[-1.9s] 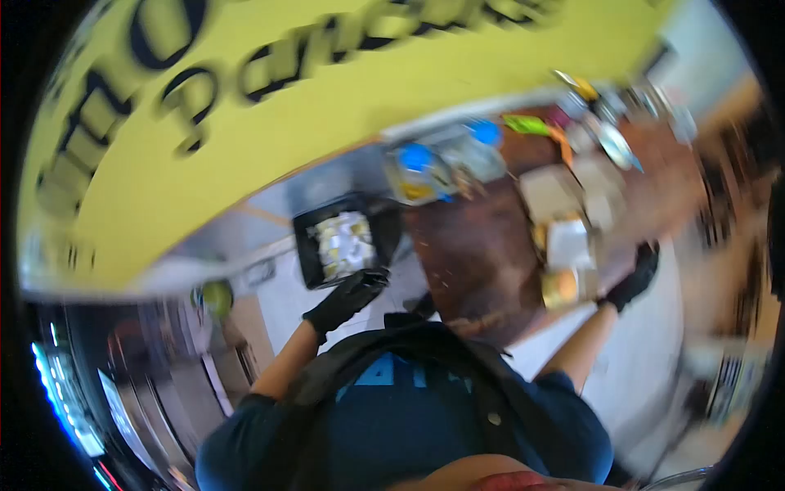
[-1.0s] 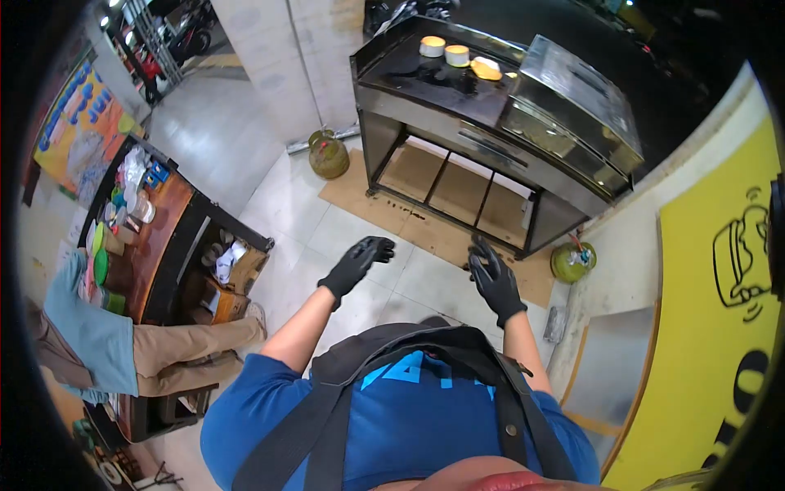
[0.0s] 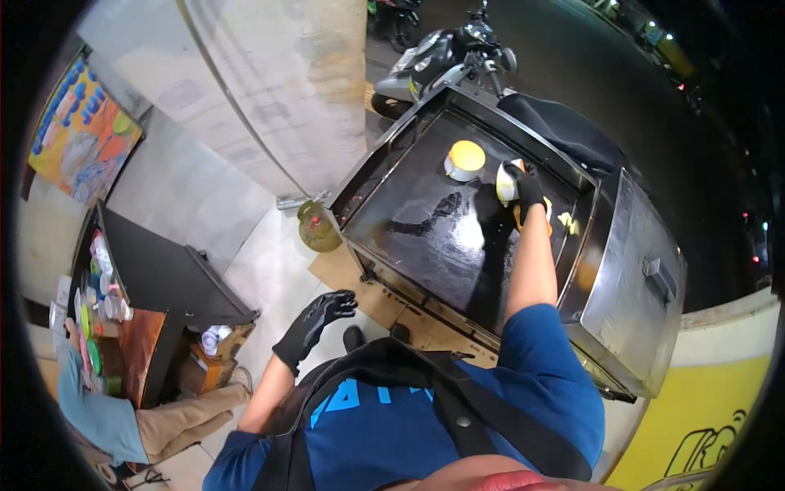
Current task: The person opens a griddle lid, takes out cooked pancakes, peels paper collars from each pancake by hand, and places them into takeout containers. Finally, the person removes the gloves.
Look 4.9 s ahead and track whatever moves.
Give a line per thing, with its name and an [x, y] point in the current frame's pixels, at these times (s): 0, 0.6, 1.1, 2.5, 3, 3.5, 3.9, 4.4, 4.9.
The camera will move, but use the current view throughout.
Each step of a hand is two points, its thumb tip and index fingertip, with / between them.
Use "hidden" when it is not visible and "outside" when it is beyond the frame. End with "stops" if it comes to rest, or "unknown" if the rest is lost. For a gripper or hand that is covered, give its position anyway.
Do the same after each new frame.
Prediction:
round souffle pancake: [512, 172] [429, 291] [394, 432] outside outside outside outside outside outside
white paper collar: [505, 185] [441, 308] [387, 447] outside hidden outside hidden hidden hidden
left hand: [334, 307]/[350, 295] [426, 273]/[463, 296] [399, 439]/[412, 462] outside outside outside outside unknown
right hand: [507, 167]/[513, 161] [423, 321]/[460, 298] [376, 483]/[391, 484] unknown

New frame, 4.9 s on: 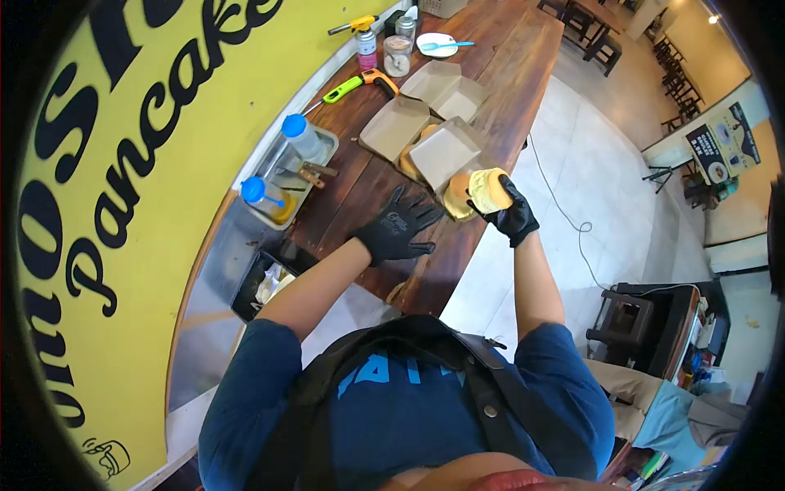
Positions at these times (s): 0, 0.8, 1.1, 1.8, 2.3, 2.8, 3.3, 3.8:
round souffle pancake: [488, 190] [477, 175] stops
cardboard clamshell takeout box: [444, 91] [444, 91] [444, 91] [442, 83] [358, 190] [372, 214] stops
left hand: [432, 246]/[444, 208] [453, 232]/[465, 196] [454, 231]/[466, 196] [316, 319]/[297, 299] [321, 359]/[303, 352] [353, 473]/[337, 473] outside outside
right hand: [503, 177]/[482, 175] [479, 161]/[474, 164] [489, 160]/[499, 166] [477, 112]/[469, 106] [416, 232]/[397, 226] [296, 359]/[276, 344] outside/[344, 486] outside/[318, 485]

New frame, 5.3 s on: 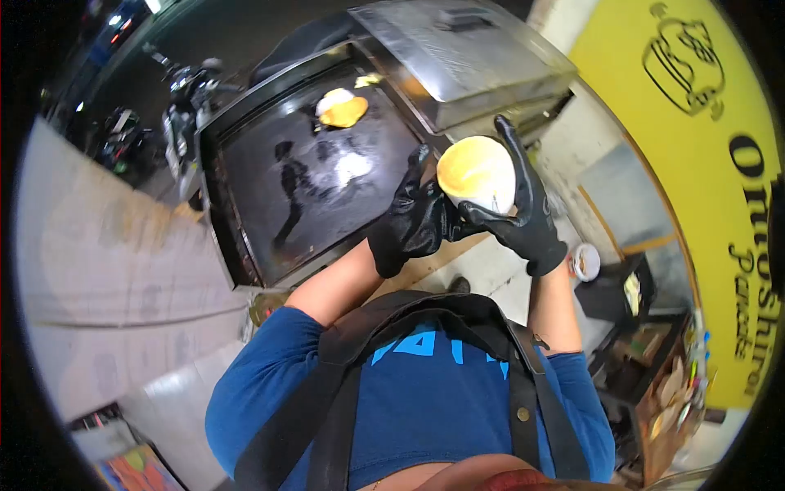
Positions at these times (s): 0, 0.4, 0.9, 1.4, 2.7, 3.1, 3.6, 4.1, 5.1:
round souffle pancake: [473, 169] [621, 249] [678, 345] [681, 316] [695, 377] [676, 389] [665, 387] stops
white paper collar: [487, 196] [607, 253] [681, 349] [716, 328] hidden hidden hidden hidden hidden
left hand: [433, 154]/[482, 160] [623, 234]/[638, 248] [687, 322]/[682, 349] [684, 299]/[679, 323] [694, 371]/[698, 381] [689, 356]/[699, 351] [684, 346]/[694, 338] [676, 329]/[685, 314] [466, 211]/[444, 183]
right hand: [466, 206]/[506, 127] [628, 280]/[649, 264] [698, 359]/[700, 351] [716, 348]/[719, 342] [691, 382]/[691, 372] [677, 388]/[674, 385] [668, 384]/[664, 381] [674, 377]/[672, 381] unknown

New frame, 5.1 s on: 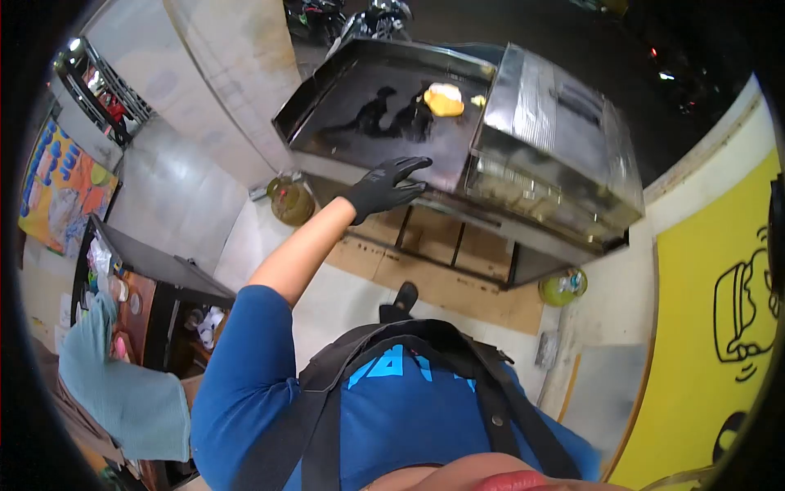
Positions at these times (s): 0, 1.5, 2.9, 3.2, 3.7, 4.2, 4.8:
collapsed misshapen pancake: [444, 102] [420, 115] outside outside outside outside outside
white paper collar: [446, 91] [413, 81] outside outside outside outside outside
left hand: [423, 191]/[429, 162] [394, 89]/[412, 89] outside outside outside outside outside

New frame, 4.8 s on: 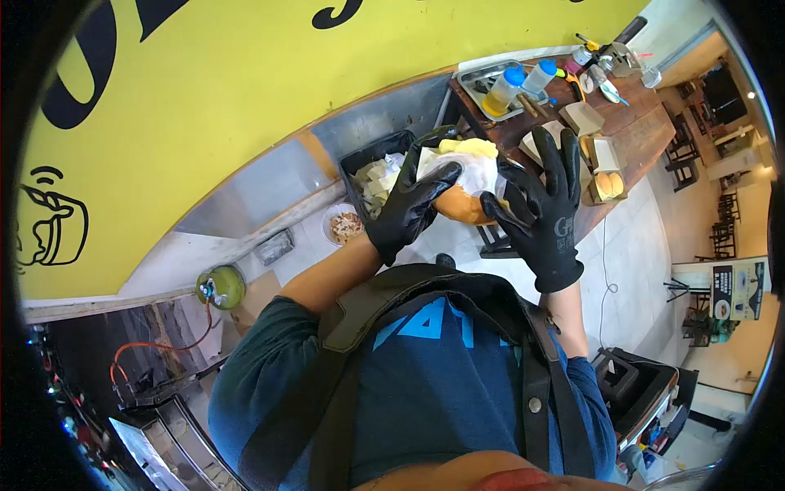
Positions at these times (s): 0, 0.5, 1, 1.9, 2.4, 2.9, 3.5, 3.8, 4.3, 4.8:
collapsed misshapen pancake: [466, 184] [458, 199] [451, 220] [400, 178] [384, 182] [402, 183] [412, 193] [396, 211] [379, 205] [378, 203]
white paper collar: [469, 172] [462, 186] [457, 198] [400, 160] [385, 165] [405, 157] [415, 171] [413, 187] [447, 166] [454, 165]
left hand: [453, 173]/[450, 137] [438, 189]/[445, 159] [430, 195]/[451, 188] [375, 168]/[381, 146] [361, 177]/[357, 147] [363, 174]/[388, 159] [381, 175]/[407, 170] [375, 178]/[407, 172] [414, 190]/[417, 188] [400, 206]/[404, 187]
right hand: [493, 197]/[509, 162] [482, 202]/[497, 185] [477, 217]/[484, 205] [442, 161]/[454, 130] [422, 182]/[420, 165] [433, 184]/[434, 165] [444, 177]/[436, 163] [432, 184]/[423, 171] [499, 147]/[471, 138] [496, 143]/[476, 134]

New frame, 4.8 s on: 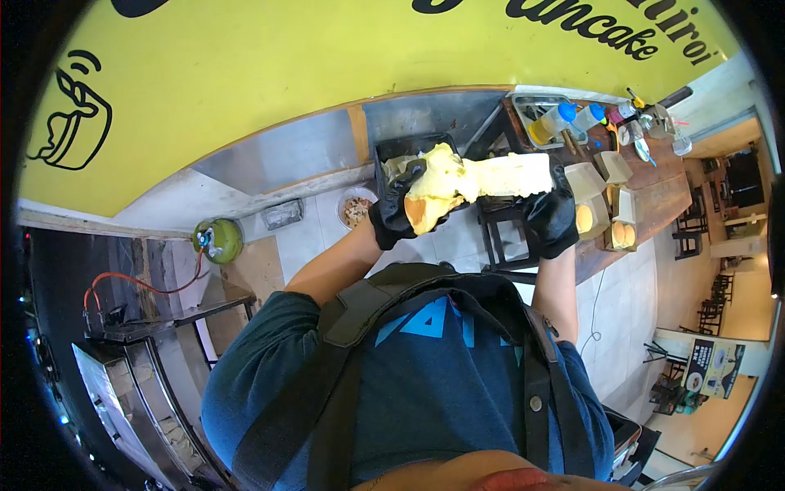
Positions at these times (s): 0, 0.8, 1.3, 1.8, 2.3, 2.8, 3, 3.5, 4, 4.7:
collapsed misshapen pancake: [435, 190] [454, 209] [460, 201] [446, 194] [452, 208] [452, 188] [453, 174] [445, 171] [417, 173] [432, 175]
white paper collar: [510, 176] [522, 185] [539, 191] [527, 196] [543, 179] [531, 178] [536, 172] [532, 138] [530, 146] hidden
left hand: [457, 199]/[463, 183] [457, 216]/[473, 194] [443, 183]/[463, 180] [433, 175]/[454, 171] [437, 183]/[462, 181] [450, 185]/[463, 169] [435, 159]/[454, 153] [437, 183]/[441, 161] [394, 156]/[428, 151] [426, 157]/[448, 158]
right hand: [555, 166]/[536, 154] [479, 206]/[475, 193] [494, 186]/[488, 177] [470, 206]/[475, 185] [480, 200]/[470, 189] [477, 185]/[469, 168] [483, 158]/[474, 148] [488, 151]/[484, 144] [545, 136]/[528, 126] [447, 179]/[463, 142]

